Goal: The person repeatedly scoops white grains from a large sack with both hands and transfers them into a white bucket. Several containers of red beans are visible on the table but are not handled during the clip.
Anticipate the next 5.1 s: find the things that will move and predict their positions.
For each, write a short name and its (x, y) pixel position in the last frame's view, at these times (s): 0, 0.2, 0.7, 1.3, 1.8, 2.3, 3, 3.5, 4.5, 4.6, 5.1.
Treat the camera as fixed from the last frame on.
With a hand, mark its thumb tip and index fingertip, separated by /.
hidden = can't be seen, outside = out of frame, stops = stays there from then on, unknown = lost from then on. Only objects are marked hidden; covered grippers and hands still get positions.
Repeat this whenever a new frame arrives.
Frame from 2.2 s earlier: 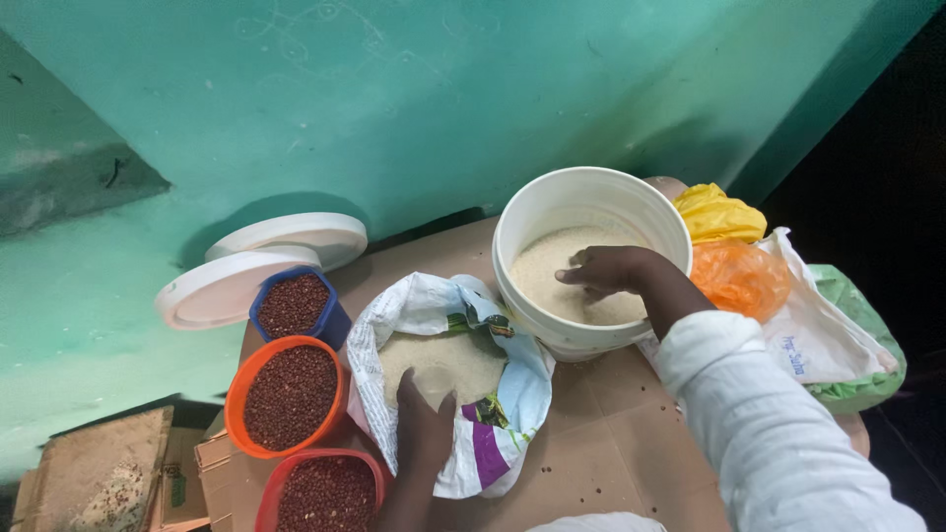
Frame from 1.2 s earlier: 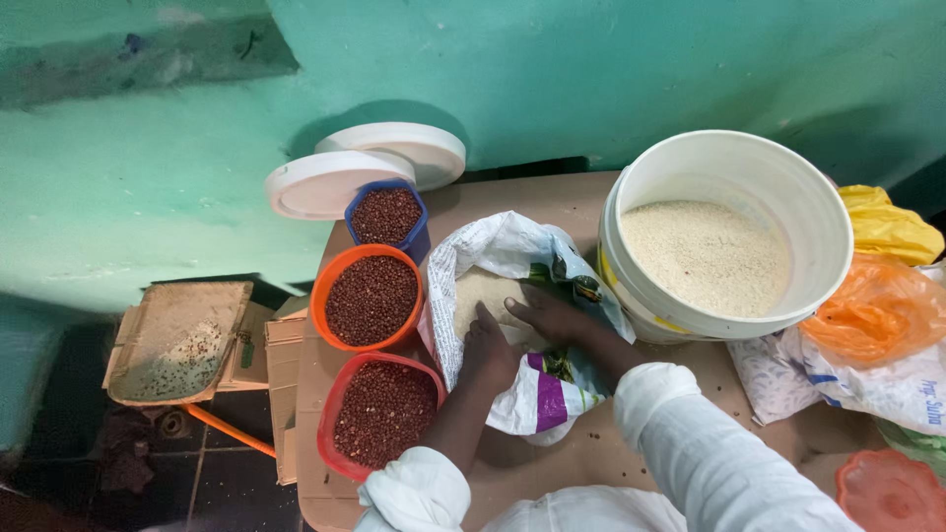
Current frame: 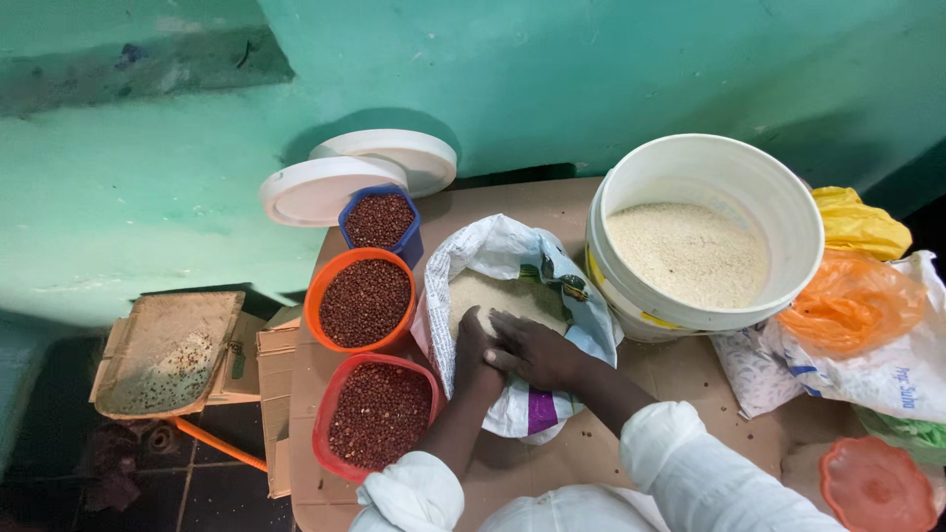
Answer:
small clear plastic cup: (489, 328) (496, 322) (492, 319) (698, 237) (500, 333) (500, 337) (490, 320) (496, 319) (588, 246) (520, 273) (491, 330)
left hand: (501, 336)/(476, 305) (515, 338)/(475, 304) (515, 328)/(478, 298) (686, 256)/(706, 191) (523, 342)/(479, 306) (514, 351)/(476, 306) (503, 332)/(477, 303) (518, 331)/(480, 302) (623, 264)/(562, 214) (554, 284)/(499, 254) (507, 346)/(464, 313)
right hand: (488, 359)/(494, 315) (511, 338)/(523, 292) (496, 361)/(507, 299) (747, 252)/(759, 229) (594, 289)/(594, 276) (516, 305)/(534, 310) (496, 351)/(489, 324) (502, 346)/(506, 297) (720, 246)/(731, 232) (715, 245)/(722, 233) (525, 324)/(529, 320)

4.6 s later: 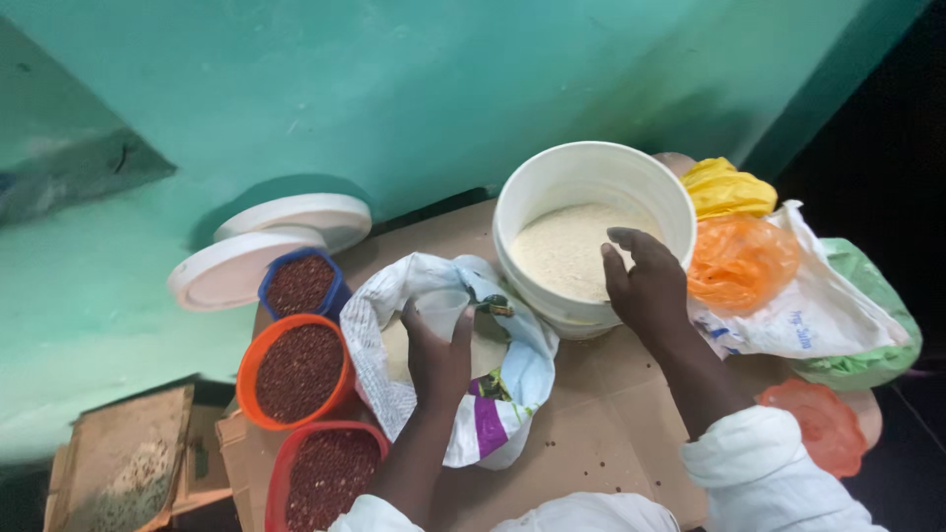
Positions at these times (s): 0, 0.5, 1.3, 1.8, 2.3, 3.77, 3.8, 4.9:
small clear plastic cup: (440, 313) (437, 372) (435, 368) (430, 363) (433, 360) (468, 282) (454, 298) (431, 366)
left hand: (473, 317)/(418, 299) (456, 383)/(407, 362) (451, 381)/(407, 356) (441, 380)/(408, 351) (451, 374)/(409, 350) (498, 300)/(442, 259) (483, 310)/(426, 273) (447, 387)/(411, 349)
right hand: (601, 248)/(607, 234) (476, 355)/(480, 348) (431, 338)/(438, 337) (418, 375)/(437, 348) (442, 385)/(440, 333) (595, 251)/(606, 232) (592, 252)/(604, 232) (427, 367)/(422, 363)

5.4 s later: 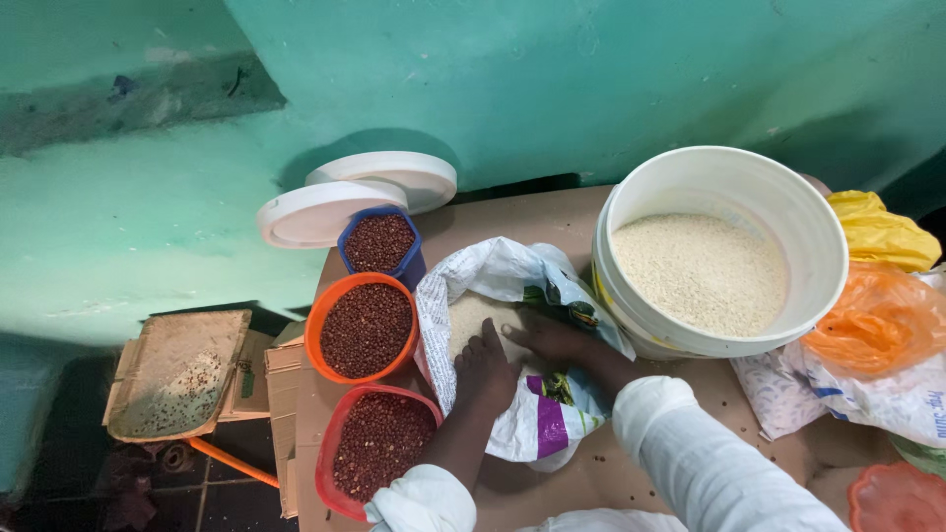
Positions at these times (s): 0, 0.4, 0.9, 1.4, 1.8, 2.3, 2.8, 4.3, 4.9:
small clear plastic cup: (507, 343) (498, 341) (498, 335) (497, 339) (627, 271) (616, 265) (503, 351) (499, 343) (505, 334)
left hand: (518, 364)/(484, 317) (505, 351)/(484, 321) (520, 344)/(485, 315) (523, 351)/(482, 317) (646, 300)/(616, 223) (650, 286)/(598, 221) (511, 367)/(472, 328) (500, 361)/(476, 322) (523, 353)/(485, 316)
right hand: (513, 360)/(492, 323) (496, 375)/(502, 330) (495, 392)/(497, 329) (503, 374)/(508, 315) (643, 313)/(647, 258) (720, 267)/(737, 243) (518, 363)/(542, 344) (494, 341)/(502, 323) (513, 367)/(521, 308)

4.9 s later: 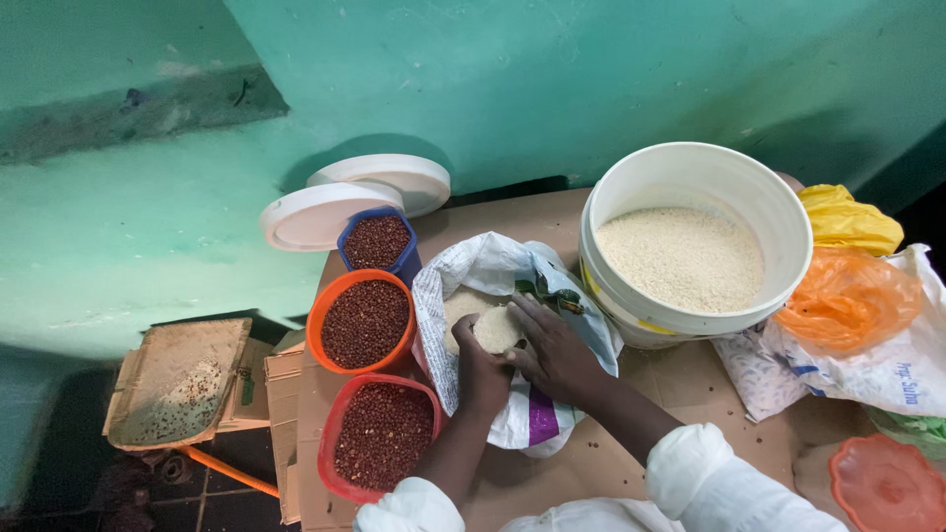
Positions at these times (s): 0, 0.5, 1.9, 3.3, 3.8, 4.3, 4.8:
small clear plastic cup: (497, 332) (535, 285) hidden (489, 347) (487, 345) (487, 336) (486, 324)
left hand: (515, 350)/(477, 315) (566, 302)/(526, 258) (494, 350)/(458, 329) (503, 363)/(470, 331) (501, 359)/(468, 328) (454, 332)/(483, 337) (515, 333)/(470, 305)
right hand: (505, 361)/(511, 305) (540, 331)/(553, 269) (458, 321)/(448, 306) (493, 321)/(495, 340) (502, 319)/(511, 324) (472, 383)/(468, 339) (499, 362)/(502, 304)

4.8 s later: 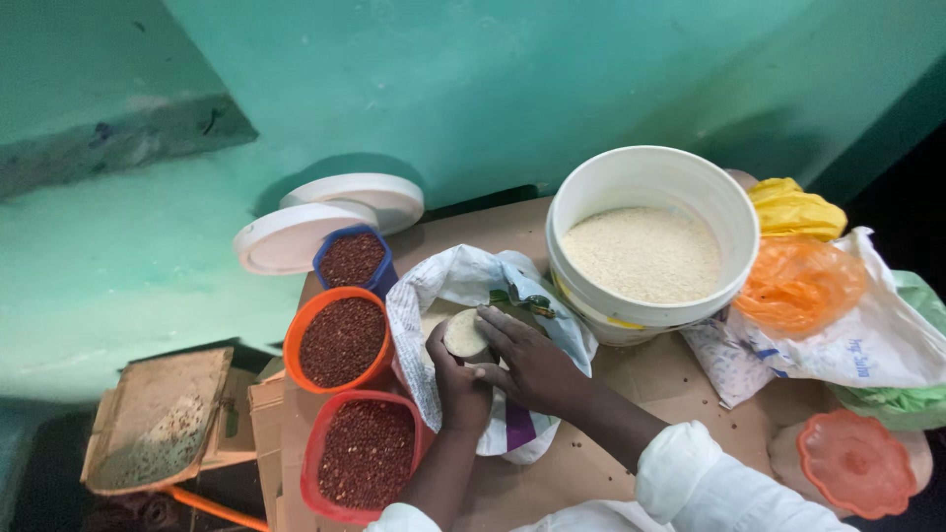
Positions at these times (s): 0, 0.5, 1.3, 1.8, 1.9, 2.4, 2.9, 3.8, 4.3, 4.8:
small clear plastic cup: (466, 337) (637, 246) (479, 365) (476, 363) (476, 363) (477, 364) (475, 360) (471, 351) (470, 334) (623, 245)
left hand: (495, 343)/(449, 319) (620, 258)/(644, 206) (501, 371)/(457, 345) (494, 377)/(453, 350) (492, 381)/(454, 355) (487, 382)/(451, 347) (482, 373)/(452, 338) (482, 363)/(455, 334) (494, 344)/(458, 313) (613, 260)/(626, 198)
right hand: (479, 372)/(479, 316) (670, 251)/(672, 233) (612, 232)/(621, 212) (513, 385)/(526, 364) (516, 376)/(525, 365) (478, 350)/(492, 329) (466, 366)/(465, 349) (473, 396)/(468, 344) (472, 376)/(477, 314) (666, 248)/(676, 233)

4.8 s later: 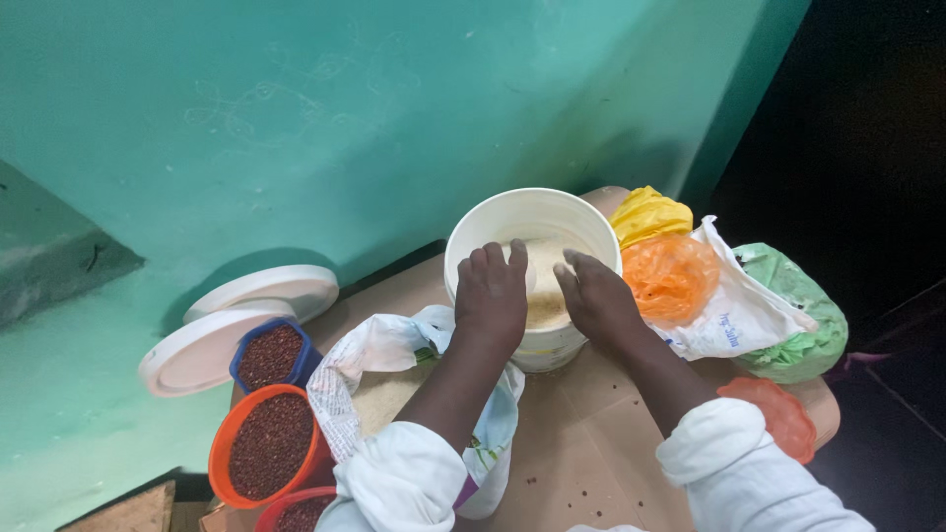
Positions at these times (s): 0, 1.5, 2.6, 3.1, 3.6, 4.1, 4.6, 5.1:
small clear plastic cup: (522, 273) (419, 421) (417, 412) (413, 410) (409, 408) (411, 407) (417, 361) (535, 273)
left hand: (518, 288)/(512, 233) (435, 431)/(389, 410) (427, 432)/(390, 403) (394, 403)/(396, 400) (430, 416)/(374, 393) (437, 413)/(373, 393) (448, 366)/(387, 343) (539, 286)/(527, 236)
right hand: (559, 269)/(567, 252) (431, 393)/(443, 386) (400, 394)/(409, 410) (404, 456)/(397, 408) (411, 425)/(408, 374) (414, 446)/(401, 387) (430, 404)/(424, 341) (563, 271)/(563, 264)

